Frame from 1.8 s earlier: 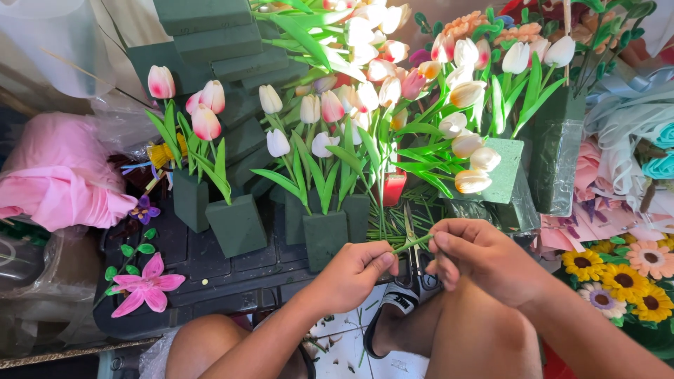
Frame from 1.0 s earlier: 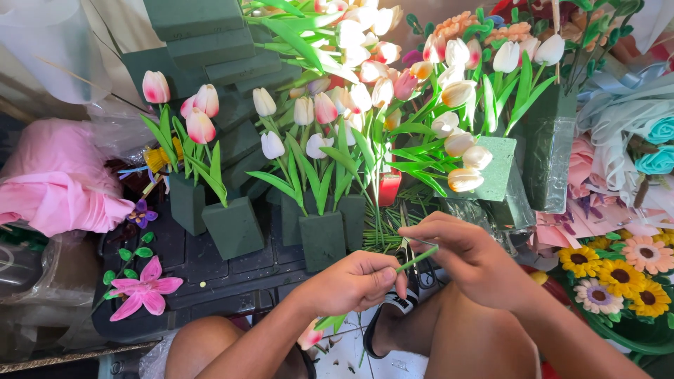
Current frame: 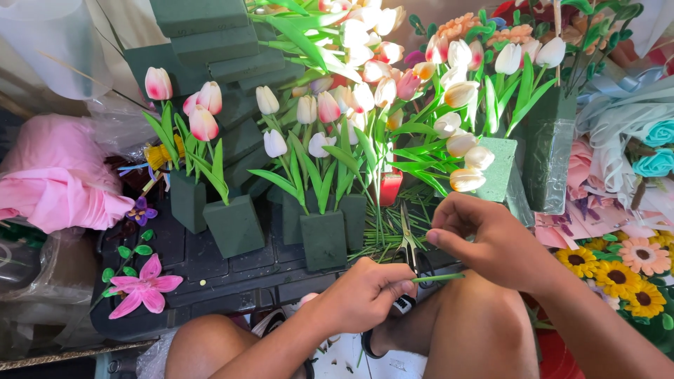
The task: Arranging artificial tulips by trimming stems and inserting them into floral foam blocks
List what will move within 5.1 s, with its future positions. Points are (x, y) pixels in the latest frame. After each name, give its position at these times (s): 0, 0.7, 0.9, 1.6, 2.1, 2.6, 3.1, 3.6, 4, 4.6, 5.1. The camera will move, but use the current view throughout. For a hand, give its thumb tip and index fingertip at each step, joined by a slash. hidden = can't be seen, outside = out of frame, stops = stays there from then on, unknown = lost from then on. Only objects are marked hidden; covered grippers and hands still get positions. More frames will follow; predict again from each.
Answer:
pink and white artificial tulip: (415, 280) (400, 259) (403, 262) (403, 260) (404, 266) (404, 267) (399, 257) (403, 265) (406, 264) (399, 263) (399, 261)
left hand: (406, 284)/(409, 298) (396, 263)/(399, 286) (397, 267)/(401, 288) (399, 265)/(402, 288) (397, 273)/(402, 290) (398, 272)/(402, 290) (393, 264)/(397, 285) (397, 270)/(401, 290) (399, 271)/(401, 290) (392, 273)/(392, 283) (389, 268)/(390, 281)
right hand: (428, 237)/(447, 241) (433, 247)/(433, 237) (442, 238)/(445, 248) (442, 242)/(440, 224) (450, 239)/(438, 256) (439, 258)/(457, 283) (428, 247)/(439, 256) (429, 249)/(427, 255) (435, 251)/(418, 267) (428, 253)/(441, 270) (440, 240)/(441, 234)

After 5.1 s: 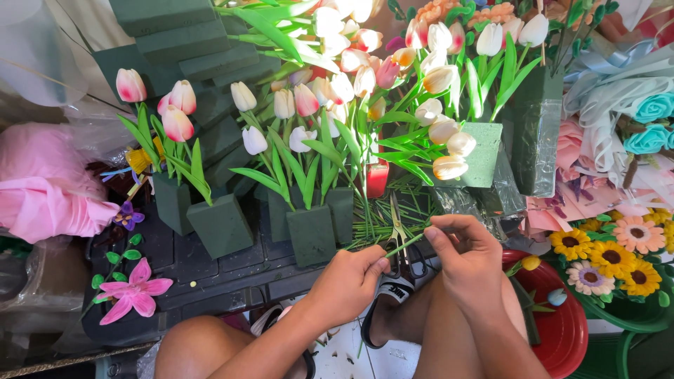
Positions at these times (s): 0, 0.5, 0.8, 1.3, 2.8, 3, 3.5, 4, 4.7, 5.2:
pink and white artificial tulip: (391, 253) (392, 253) (392, 253) (392, 258) (395, 255) (396, 250) (278, 298) (296, 212) (335, 165) (331, 164)
left hand: (381, 260)/(383, 273) (385, 262)/(389, 278) (385, 262)/(387, 278) (385, 265)/(380, 279) (387, 263)/(376, 277) (387, 257)/(376, 271) (352, 268)/(344, 280) (366, 262)/(377, 233) (352, 221)/(359, 222) (348, 219)/(354, 218)
right hand: (431, 229)/(432, 224) (430, 235)/(422, 224) (425, 240)/(421, 236) (433, 244)/(422, 239) (417, 242)/(410, 236) (419, 234)/(408, 229) (388, 256)/(377, 243) (373, 266)/(365, 269) (357, 264)/(352, 255) (348, 270)/(351, 262)

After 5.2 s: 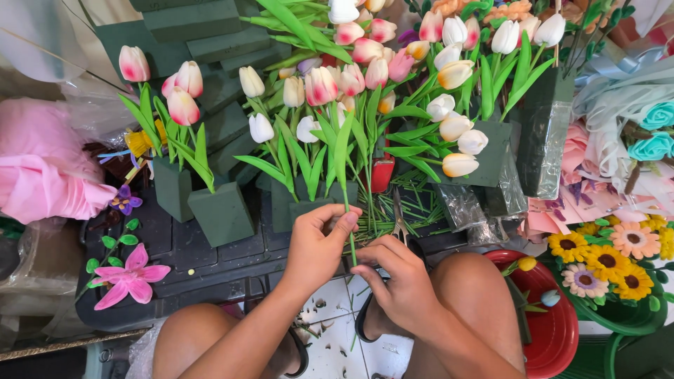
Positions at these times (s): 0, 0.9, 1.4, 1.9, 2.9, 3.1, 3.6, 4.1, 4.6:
pink and white artificial tulip: (340, 158) (320, 140) (327, 143) (330, 145) (201, 127) (150, 138) (173, 151) (200, 152) (254, 157)
green floral foam block: (519, 303) (519, 303) (512, 293) (513, 294) (389, 271) (263, 267) (242, 245) (245, 242) (247, 257)
left hand: (354, 215)/(360, 214) (333, 202)/(341, 200) (336, 205)/(342, 203) (337, 209)/(343, 207) (243, 197)/(250, 192) (201, 197)/(210, 189) (214, 199)/(221, 192) (231, 198)/(237, 196) (259, 216)/(261, 215)
right hand: (353, 266)/(356, 259) (557, 285)/(554, 273) (486, 312)/(494, 295) (482, 296)/(485, 289) (441, 260)/(449, 221) (287, 259)/(270, 233) (266, 243)/(255, 213) (266, 247)/(258, 208) (266, 209)/(255, 200)

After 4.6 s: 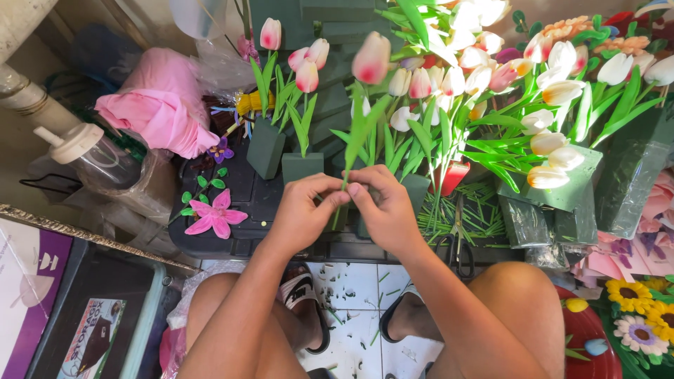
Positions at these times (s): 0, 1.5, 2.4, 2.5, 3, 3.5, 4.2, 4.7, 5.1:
pink and white artificial tulip: (356, 137) (403, 138) (374, 157) (380, 155) (348, 170) (235, 162) (247, 185) stops
pink and white artificial tulip: hidden hidden hidden hidden hidden (440, 138) (386, 143) (340, 158) (343, 158)
green floral foam block: (329, 223) (327, 248) (328, 252) (336, 229) (331, 226) (325, 223) stops
left hand: (347, 190)/(348, 189) (339, 254)/(330, 200) (334, 233)/(327, 217) (337, 216)/(332, 198) (361, 195)/(362, 189) (247, 174)/(246, 176) (380, 201)/(382, 181) (378, 173)/(383, 168) (381, 172)/(385, 169)
right hand: (353, 185)/(345, 175) (387, 177)/(383, 176) (377, 192)/(373, 191) (380, 191)/(376, 190) (361, 211)/(355, 212) (430, 201)/(439, 201) (418, 222)/(408, 216) (439, 257)/(460, 253) (441, 260)/(466, 249)

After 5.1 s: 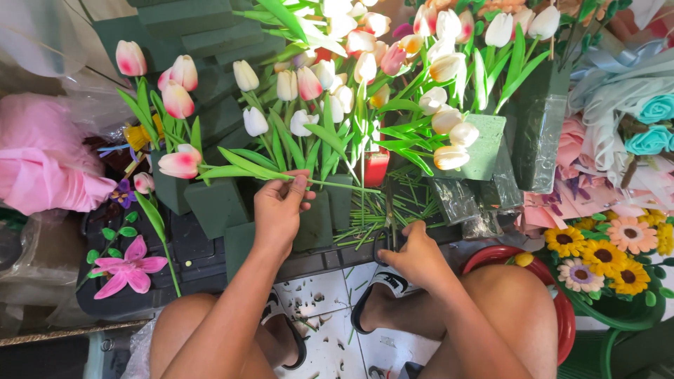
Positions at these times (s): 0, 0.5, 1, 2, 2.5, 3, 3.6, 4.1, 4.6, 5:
pink and white artificial tulip: (258, 173) (255, 177) (284, 195) (289, 200) (269, 217) (267, 220) (260, 232) (253, 235) (254, 230) (262, 234)
black-handled scissors: (390, 226) (373, 247) (358, 249) (366, 236) (356, 241) (356, 239) (354, 238) (348, 245) (406, 237) (402, 230)
left hand: (303, 178)/(308, 174) (295, 178)/(300, 174) (326, 199)/(330, 195) (333, 225)/(334, 235) (328, 213)/(325, 217) (316, 221)/(326, 225) (320, 219)/(313, 230) (315, 217)/(306, 229) (307, 206)/(311, 205) (319, 213)/(321, 215)
right hand: (384, 253)/(408, 235) (355, 275)/(363, 248) (340, 258)/(346, 252) (350, 239)/(352, 245) (342, 250)/(344, 253) (340, 248)/(343, 252) (339, 250)/(338, 244) (335, 254)/(338, 257) (394, 250)/(416, 247) (399, 250)/(417, 246)

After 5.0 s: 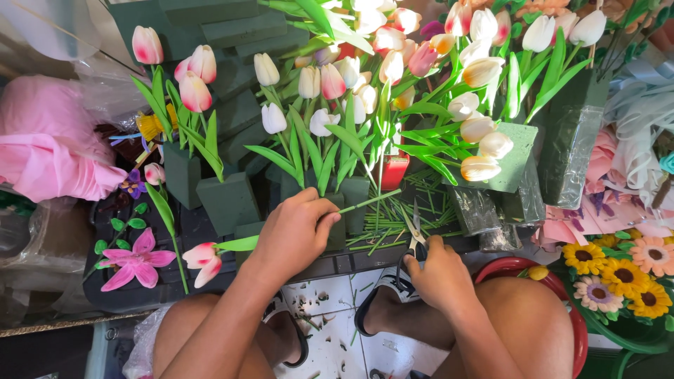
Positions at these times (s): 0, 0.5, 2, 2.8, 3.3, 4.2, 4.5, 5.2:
pink and white artificial tulip: (274, 234) (280, 241) (311, 264) (277, 266) (253, 252) (380, 221) (384, 219) (389, 208)
black-handled scissors: (416, 236) hidden (442, 260) stops
left hand: (334, 215)/(335, 217) (347, 218)/(348, 217) (381, 215)/(386, 207) (355, 216)/(361, 209) (333, 236)/(330, 248) (378, 230)/(383, 227) (380, 225)/(385, 222) (378, 218)/(389, 218)
right hand: (411, 256)/(430, 253) (393, 215)/(393, 195) (391, 201)/(373, 191) (383, 203)/(370, 200) (373, 226)/(370, 241) (394, 210)/(376, 213) (402, 217)/(377, 211) (391, 206)/(371, 209)

